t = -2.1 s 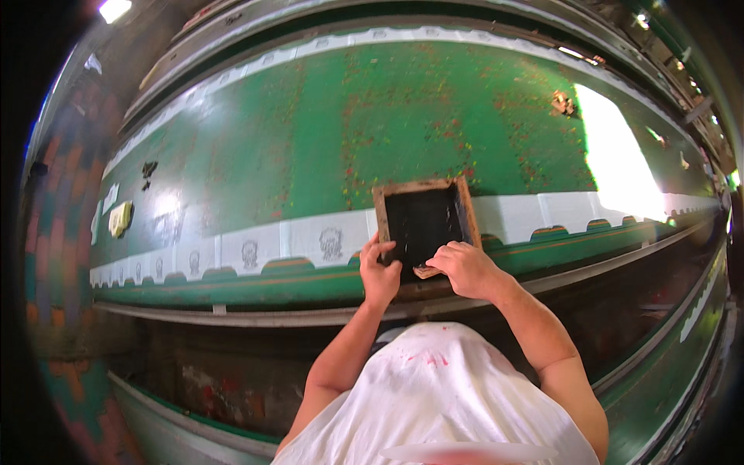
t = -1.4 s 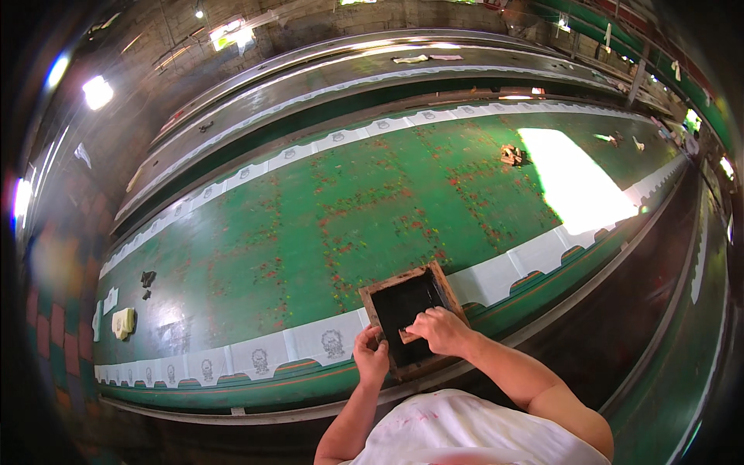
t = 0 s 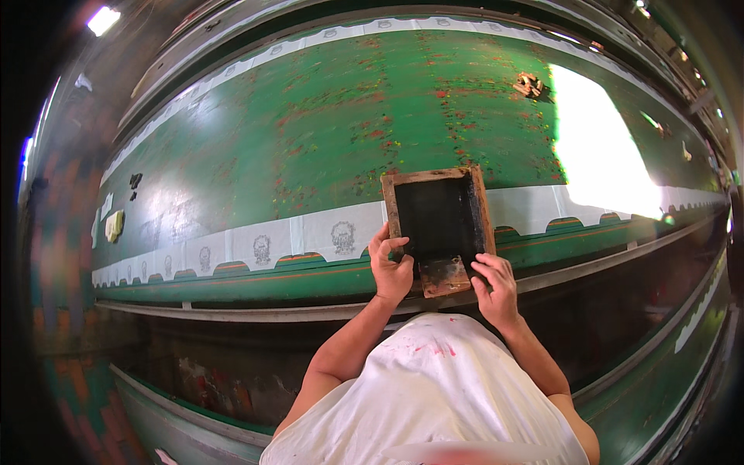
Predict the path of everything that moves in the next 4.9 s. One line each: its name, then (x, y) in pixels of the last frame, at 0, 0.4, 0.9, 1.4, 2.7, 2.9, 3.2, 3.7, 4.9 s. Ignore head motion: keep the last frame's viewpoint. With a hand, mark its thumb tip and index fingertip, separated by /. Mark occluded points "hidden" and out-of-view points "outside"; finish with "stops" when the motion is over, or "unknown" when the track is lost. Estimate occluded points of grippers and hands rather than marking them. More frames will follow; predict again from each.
wooden screen printing frame: (438, 228) (443, 225) (439, 227) (437, 226) (529, 218) (525, 218) (523, 216) (523, 221) (542, 210)
small wooden squeegee: (444, 277) (443, 280) (433, 204) (435, 242) (542, 258) (538, 259) (539, 245) (523, 192) (551, 256)
left hand: (403, 258)/(405, 242) (406, 257)/(407, 242) (399, 249)/(398, 237) (398, 250)/(396, 235) (495, 246)/(500, 231) (495, 245)/(499, 230) (495, 241)/(495, 225) (491, 235)/(486, 217) (515, 236)/(520, 222)
right hand: (472, 280)/(473, 266) (449, 288)/(440, 273) (446, 209)/(431, 204) (444, 244)/(434, 240) (556, 266)/(559, 251) (541, 274)/(540, 257) (549, 244)/(537, 241) (535, 197)/(518, 191) (576, 248)/(578, 233)

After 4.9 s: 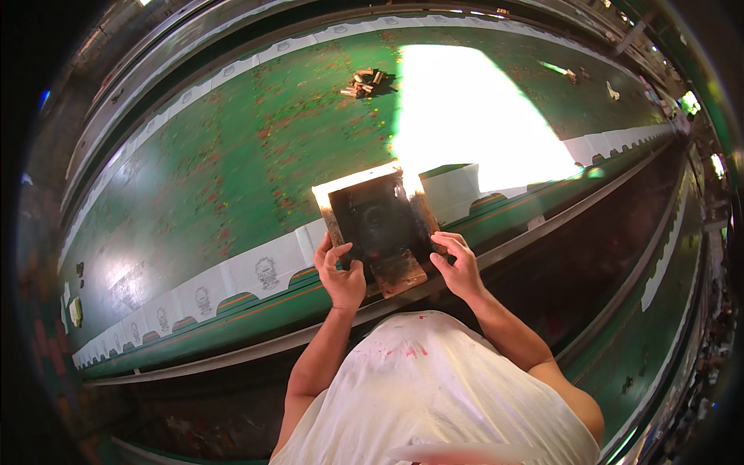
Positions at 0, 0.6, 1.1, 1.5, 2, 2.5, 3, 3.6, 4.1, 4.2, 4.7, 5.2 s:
wooden screen printing frame: (375, 226) (446, 207) (445, 207) (445, 208) (444, 210) (444, 206) (481, 191) (505, 184) stops
small wooden squeegee: (398, 273) (467, 244) (466, 243) (443, 192) (451, 218) (466, 250) (499, 227) (529, 214) (525, 211) (523, 201) (502, 164) (524, 212)
left hand: (352, 261)/(350, 247) (421, 237)/(421, 223) (419, 237)/(418, 224) (415, 230)/(410, 220) (415, 232)/(410, 221) (420, 237)/(415, 219) (457, 221)/(459, 205) (486, 209)/(484, 196) (485, 211)/(481, 199) (486, 209)/(482, 198) (482, 204)/(481, 195) (483, 204)/(481, 195)
right hand: (432, 255)/(434, 237) (481, 250)/(478, 234) (475, 245)/(461, 238) (457, 189)/(438, 195) (464, 221)/(447, 215) (474, 258)/(467, 241) (525, 220)/(525, 207) (538, 227)/(535, 214) (534, 209)/(523, 206) (534, 197)/(521, 198) (514, 168)/(500, 166) (532, 214)/(521, 208)

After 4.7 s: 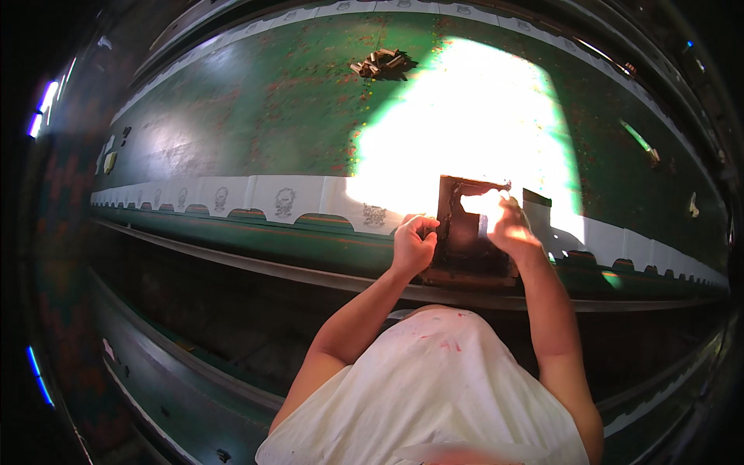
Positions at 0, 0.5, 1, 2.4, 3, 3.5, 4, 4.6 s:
wooden screen printing frame: (474, 229) (474, 229) (473, 229) (545, 232) (542, 237) (546, 236) (562, 240) (600, 252)
small wooden squeegee: (479, 203) (465, 268) (469, 273) (553, 271) (553, 226) (545, 283) (559, 284) (600, 289)
left hand: (430, 233)/(434, 224) (432, 234)/(436, 224) (430, 242)/(437, 224) (511, 254)/(515, 240) (510, 248)/(511, 235) (512, 251)/(514, 238) (528, 256)/(534, 246) (573, 262)/(579, 254)
right hand: (491, 215)/(476, 204) (474, 276)/(463, 262) (504, 276)/(514, 260) (557, 270)/(548, 266) (559, 231)/(548, 226) (542, 287)/(538, 274) (584, 287)/(591, 274) (611, 295)/(617, 282)

